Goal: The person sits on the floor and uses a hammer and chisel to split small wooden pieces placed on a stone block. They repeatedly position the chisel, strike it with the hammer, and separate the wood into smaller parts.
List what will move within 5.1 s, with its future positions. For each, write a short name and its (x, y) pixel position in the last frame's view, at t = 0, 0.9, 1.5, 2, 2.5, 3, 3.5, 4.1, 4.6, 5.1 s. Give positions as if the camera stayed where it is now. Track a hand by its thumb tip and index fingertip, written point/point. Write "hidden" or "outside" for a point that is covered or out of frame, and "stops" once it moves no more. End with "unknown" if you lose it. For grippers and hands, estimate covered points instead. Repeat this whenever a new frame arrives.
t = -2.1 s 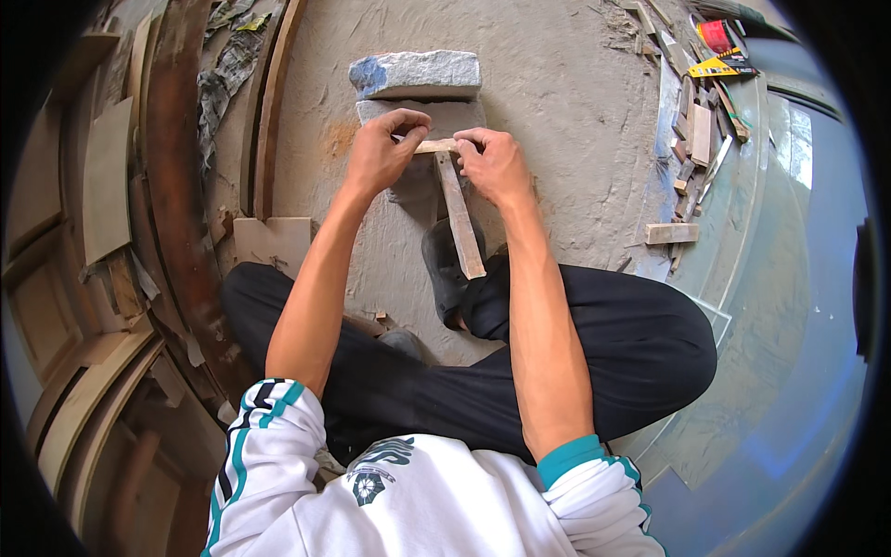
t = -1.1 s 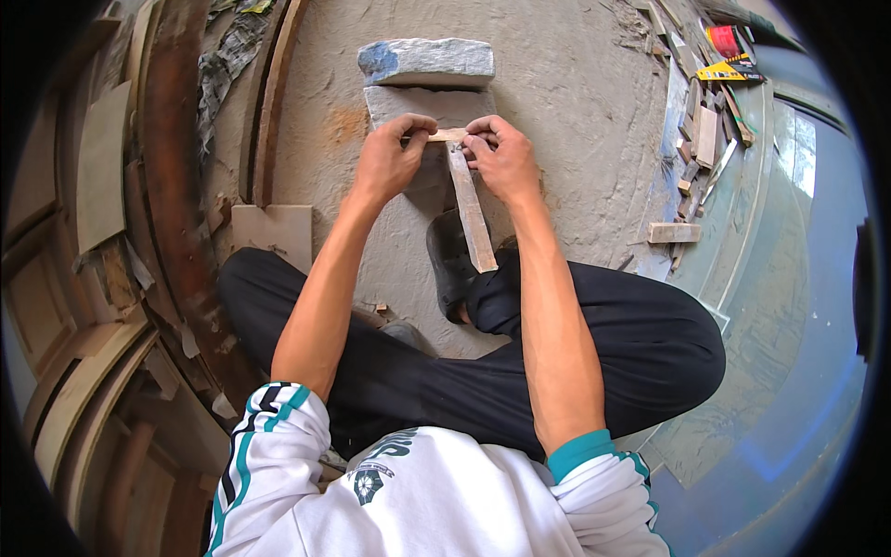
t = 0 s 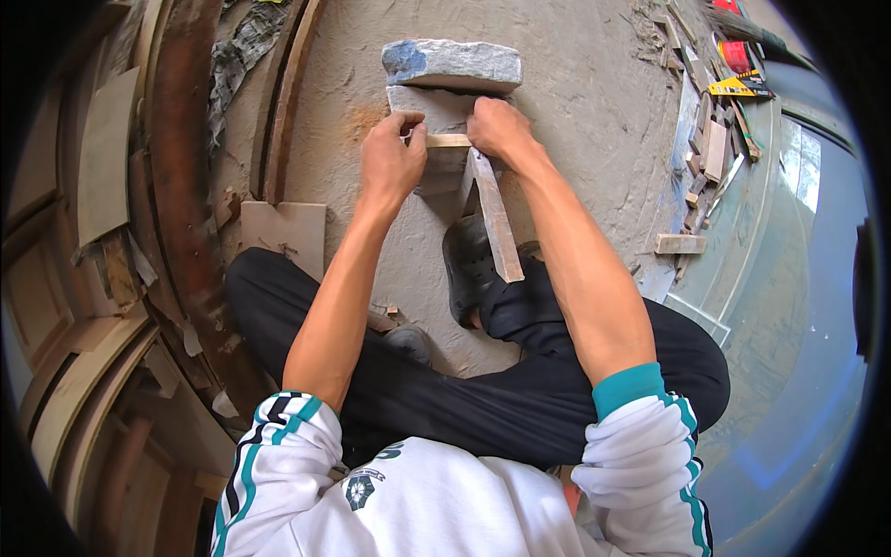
claw hammer with wooden handle: hidden (540, 268) (535, 248) (556, 230) (556, 224) (552, 219) (610, 113) (536, 129) (523, 141) (516, 137)
left hand: (425, 125)/(419, 116) (494, 99)/(485, 98) (490, 136)/(483, 130) (492, 144)/(487, 135) (491, 147)/(485, 138) (493, 148)/(491, 139) (485, 142)/(484, 133) (477, 147)/(473, 139) stops
right hand: (475, 121)/(478, 120) (527, 93)/(516, 102) (515, 271)/(528, 272) (522, 249)/(537, 246) (554, 233)/(560, 215) (554, 237)/(570, 234) (589, 129)/(596, 134) (534, 163)/(531, 165) (520, 166)/(528, 163) (514, 164)/(521, 164)

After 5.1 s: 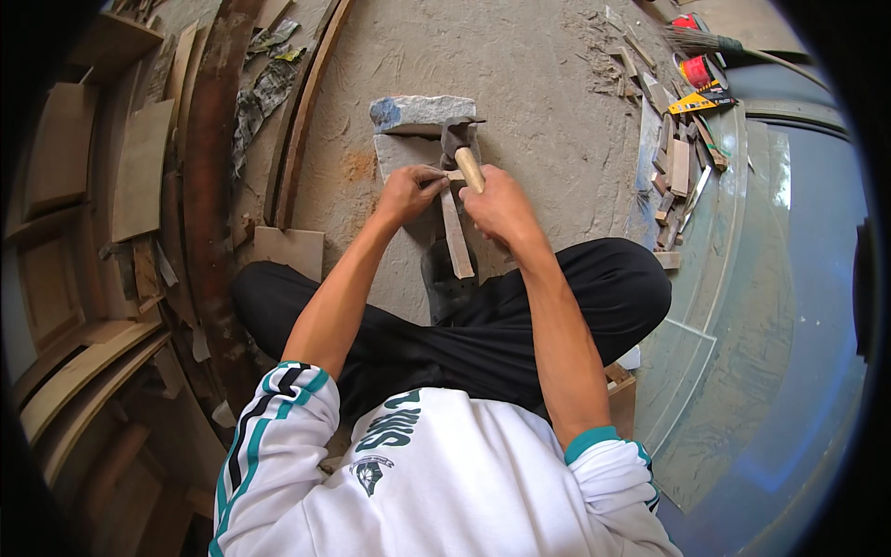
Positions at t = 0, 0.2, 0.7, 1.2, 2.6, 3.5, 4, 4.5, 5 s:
claw hammer with wooden handle: (469, 168) (477, 163) (469, 166) (475, 163) (475, 163) (492, 180) (485, 185) (484, 171) (466, 179)
left hand: (446, 183)/(443, 176) (446, 182)/(443, 176) (442, 182)/(439, 177) (442, 182)/(440, 176) (411, 191)/(428, 205) (422, 190)/(452, 207) (420, 189)/(448, 206) (422, 189)/(451, 206) (426, 189)/(456, 203)

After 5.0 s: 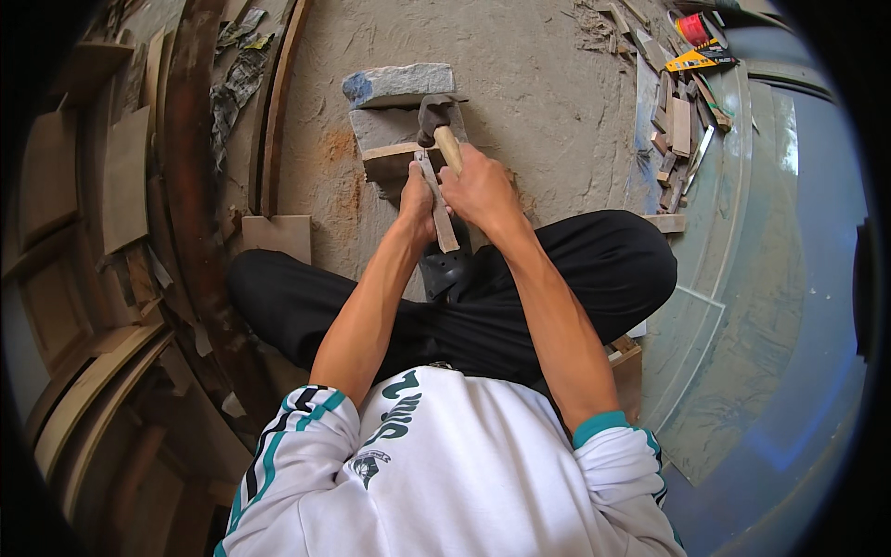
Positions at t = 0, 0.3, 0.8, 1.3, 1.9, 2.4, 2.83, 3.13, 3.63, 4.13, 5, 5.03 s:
claw hammer with wooden handle: (450, 149) (455, 144) (454, 144) (469, 131) (460, 148) (462, 151) (463, 140) (457, 155) (471, 121) (455, 156) (464, 136) (466, 131)
left hand: (412, 162)/(445, 174) (415, 163)/(448, 169) (417, 163)/(450, 170) (420, 164)/(453, 175) (425, 177)/(459, 186) (426, 178)/(459, 188) (422, 177)/(455, 190) (422, 176)/(456, 188) (422, 175)/(455, 190) stops
right hand: (448, 165)/(462, 163) (448, 163)/(460, 158) (454, 163)/(461, 148) (455, 161)/(468, 153) (455, 168)/(463, 152) (451, 166)/(464, 166) (454, 161)/(470, 156) (454, 169)/(468, 160) (457, 153)/(475, 147) (453, 167)/(469, 161) (463, 164)/(477, 156) (463, 162)/(478, 154)

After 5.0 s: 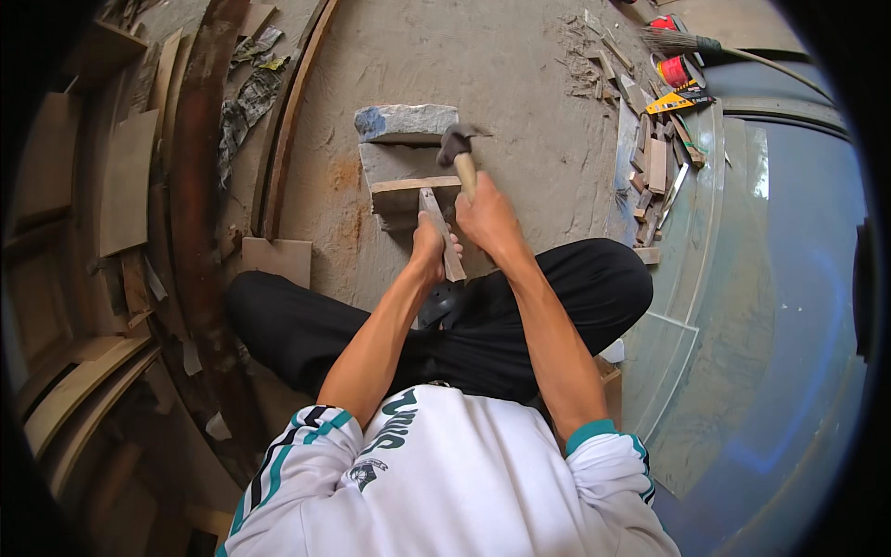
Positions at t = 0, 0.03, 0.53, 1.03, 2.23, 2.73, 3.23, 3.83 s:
claw hammer with wooden handle: (466, 171) (469, 167) (451, 190) (461, 164) (458, 181) (457, 178) (451, 160) (469, 163)
left hand: (421, 212)/(450, 227) (421, 212)/(450, 227) (421, 207)/(451, 221) (422, 205)/(451, 220) (422, 206)/(452, 223) (424, 202)/(451, 216) (421, 200)/(451, 214) (422, 196)/(453, 208)

